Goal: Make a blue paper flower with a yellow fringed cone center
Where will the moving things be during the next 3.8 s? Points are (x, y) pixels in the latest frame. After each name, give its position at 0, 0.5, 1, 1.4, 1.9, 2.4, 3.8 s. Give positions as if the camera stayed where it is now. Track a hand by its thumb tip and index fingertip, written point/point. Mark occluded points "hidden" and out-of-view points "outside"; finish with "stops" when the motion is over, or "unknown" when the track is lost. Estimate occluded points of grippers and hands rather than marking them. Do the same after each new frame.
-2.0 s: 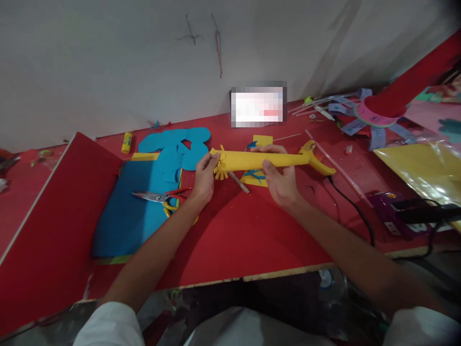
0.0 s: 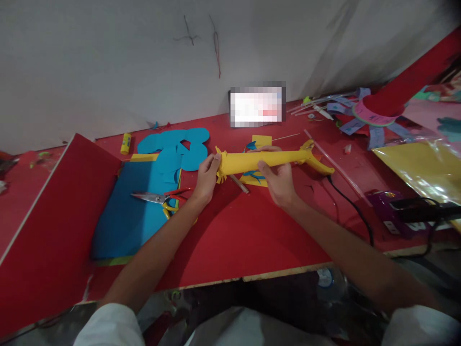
yellow fringed paper cone: (259, 161) (256, 160) (258, 160) (259, 159) (264, 159) (271, 157) (220, 131)
left hand: (221, 153)/(221, 162) (218, 153)/(217, 158) (219, 154)/(216, 164) (223, 158)/(218, 163) (229, 162)/(221, 163) (217, 154)/(219, 153) (232, 146)/(223, 130)
right hand: (259, 161)/(262, 149) (258, 161)/(262, 150) (259, 159)/(261, 153) (264, 156)/(263, 148) (271, 154)/(264, 145) (260, 162)/(260, 147) (257, 169)/(253, 152)

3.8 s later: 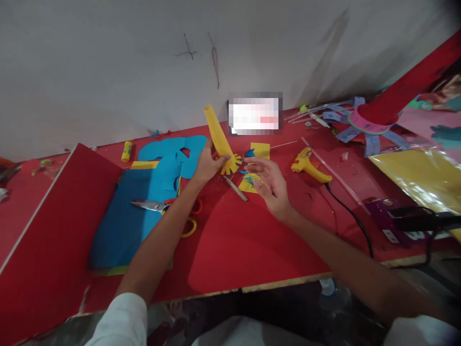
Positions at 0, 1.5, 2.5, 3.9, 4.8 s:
yellow fringed paper cone: (220, 140) (221, 140) (227, 149) (234, 154) (234, 154)
left hand: (231, 155)/(222, 139) (230, 153)/(219, 131) (233, 147)/(220, 132) (241, 170)/(248, 168) (245, 167)/(246, 171)
right hand: (255, 180)/(251, 162) (254, 173)/(250, 169) (247, 177)/(241, 175) (250, 171)/(247, 174) (252, 170)/(246, 172)

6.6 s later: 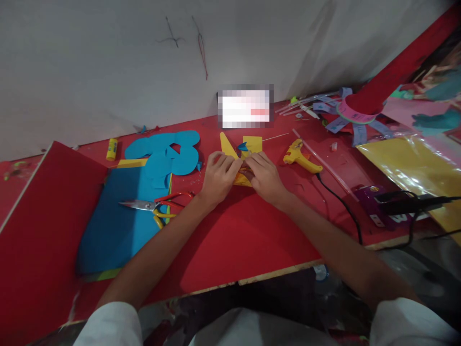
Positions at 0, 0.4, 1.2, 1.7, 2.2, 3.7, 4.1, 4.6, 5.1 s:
yellow fringed paper cone: (230, 151) (233, 151) (260, 141) (256, 137) (254, 140) (221, 128) (222, 127) (217, 127) (215, 126)
left hand: (236, 164)/(239, 166) (237, 163)/(240, 167) (249, 178)/(252, 182) (249, 178)/(252, 181) (249, 178)/(252, 181) (217, 145)/(211, 137) (221, 155)/(217, 140) (215, 157)/(212, 141) (216, 156)/(213, 140)
right hand: (240, 168)/(241, 173) (240, 166)/(244, 168) (252, 151)/(253, 145) (256, 150)/(249, 142) (256, 150)/(247, 141) (243, 165)/(237, 145) (243, 164)/(236, 147) (240, 166)/(234, 153) (239, 167)/(232, 153)

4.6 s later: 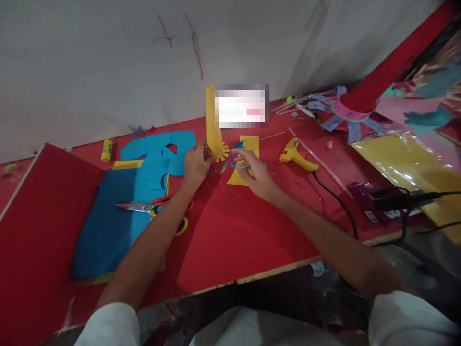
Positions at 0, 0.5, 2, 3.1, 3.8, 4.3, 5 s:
blue paper flower cutout: (171, 151) (171, 151) (172, 148) (212, 182) (233, 193) stops
left hand: (212, 157)/(209, 141) (213, 156)/(210, 140) (197, 158)/(186, 142) (231, 170)/(237, 146) (222, 194)/(221, 180) (224, 200)/(225, 183) (225, 201)/(227, 183)
right hand: (237, 166)/(230, 153) (235, 167)/(229, 153) (233, 174)/(226, 178) (249, 153)/(240, 143) (247, 170)/(239, 169) (270, 161)/(267, 161) (295, 165)/(291, 154)

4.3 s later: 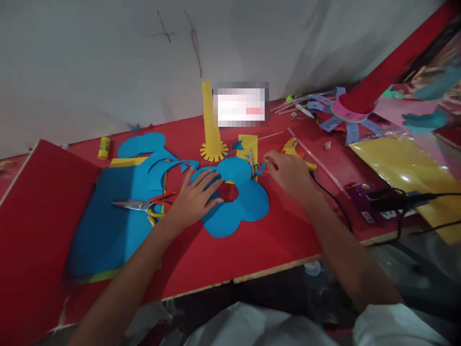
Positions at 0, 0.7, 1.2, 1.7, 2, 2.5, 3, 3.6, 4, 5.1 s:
yellow hot glue gun: (292, 149) (287, 157) (270, 151) (250, 159) (257, 162) (259, 164) (255, 169) (250, 175) (253, 174) (262, 172)
left hand: (222, 198)/(223, 181) (223, 200)/(226, 182) (204, 180)/(204, 173) (212, 188)/(204, 168) (210, 186)/(206, 167) (229, 215)/(229, 208) (220, 196)/(225, 183) stops
right hand: (268, 161)/(266, 160) (293, 165)/(290, 154) (279, 159)/(273, 141) (266, 165)/(253, 154) (254, 163)/(254, 160) (257, 170)/(256, 161) (259, 173)/(259, 164) (257, 177)/(253, 164) (261, 176)/(256, 166) (269, 173)/(267, 167)

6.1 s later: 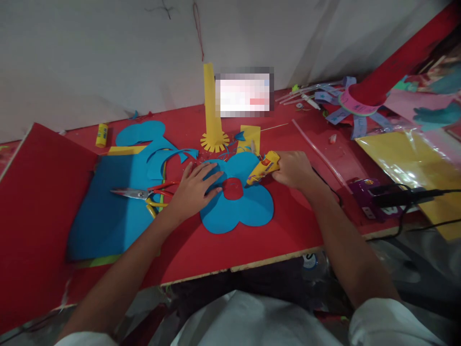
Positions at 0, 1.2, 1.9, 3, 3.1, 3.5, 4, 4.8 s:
yellow hot glue gun: (265, 167) (265, 170) (265, 173) (254, 183) (253, 183) (258, 182) (263, 177) (266, 175)
right hand: (275, 170)/(270, 164) (264, 173)/(267, 163) (268, 173)/(269, 169) (261, 180)/(258, 181) (261, 180)/(258, 182) (256, 181)/(259, 176) (260, 179)/(262, 170) (269, 177)/(264, 169)

